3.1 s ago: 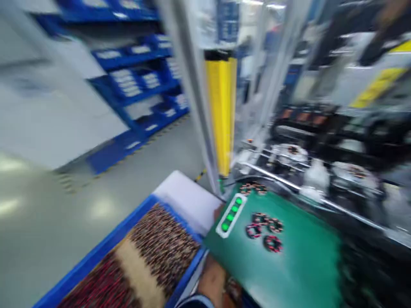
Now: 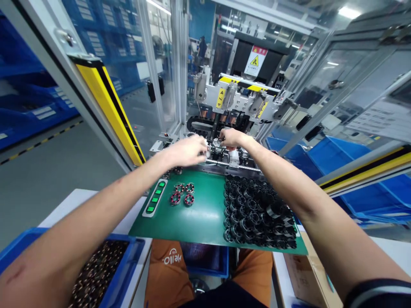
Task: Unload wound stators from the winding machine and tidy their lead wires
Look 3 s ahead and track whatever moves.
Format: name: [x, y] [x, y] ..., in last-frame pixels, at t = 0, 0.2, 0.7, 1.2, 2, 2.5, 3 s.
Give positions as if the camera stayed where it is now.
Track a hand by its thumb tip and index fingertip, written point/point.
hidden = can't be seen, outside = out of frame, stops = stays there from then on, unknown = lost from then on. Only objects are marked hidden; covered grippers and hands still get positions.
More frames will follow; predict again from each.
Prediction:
copper-wound stator: [207, 148] [209, 189] [204, 188] stops
copper-wound stator: [222, 137] [223, 139] [222, 135] [209, 191] stops
red-wound stator: hidden hidden hidden [277, 156] [273, 152] [281, 146] [245, 232]
left hand: [207, 165]/[206, 161] [207, 197]/[204, 195] [201, 194]/[199, 192] [199, 194]/[202, 184] [245, 155]/[238, 149] [245, 159]/[240, 149] unknown

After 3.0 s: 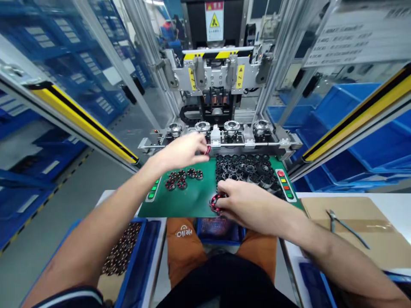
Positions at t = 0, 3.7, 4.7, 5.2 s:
red-wound stator: [216, 204] [200, 185] stops
unwound black stator core: hidden [168, 117] [179, 125] [177, 126]

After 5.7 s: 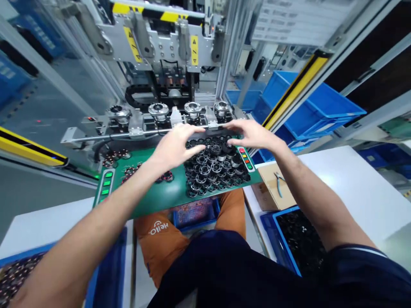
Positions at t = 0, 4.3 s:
left hand: [206, 148]/[206, 133] [194, 109]/[191, 101]
right hand: [226, 138]/[220, 124] [220, 110]/[218, 103]

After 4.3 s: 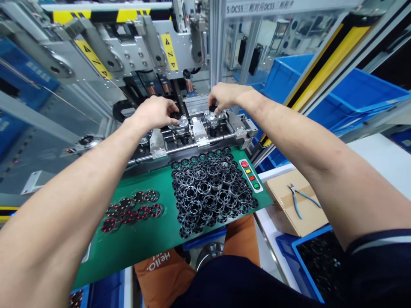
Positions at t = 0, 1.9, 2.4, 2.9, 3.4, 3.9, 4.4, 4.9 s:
red-wound stator: [155, 210] [155, 210] [155, 210] [155, 210] [155, 210] [143, 223] outside outside

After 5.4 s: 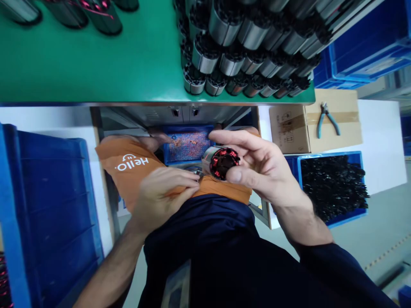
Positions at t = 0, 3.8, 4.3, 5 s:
red-wound stator: [222, 163] [198, 165] [203, 175] [205, 175]
right hand: [224, 182]/[212, 136] [220, 165]/[221, 161] [210, 172]/[210, 159] [211, 170]/[212, 161]

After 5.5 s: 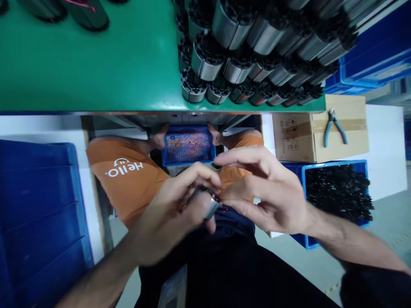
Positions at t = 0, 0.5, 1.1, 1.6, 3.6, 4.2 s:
red-wound stator: [89, 13] [89, 13] [89, 13] [89, 13] [89, 13] outside
red-wound stator: [209, 202] [212, 201] [217, 196] [216, 195] [182, 172] [160, 76]
left hand: [212, 189]/[223, 192] [215, 203]/[227, 200] [214, 215]/[234, 208] [213, 205]/[226, 211] [190, 175]/[179, 152] [113, 38]/outside
right hand: [226, 214]/[224, 210] [229, 213]/[227, 217] [231, 221]/[234, 218] [239, 212]/[241, 212] unknown

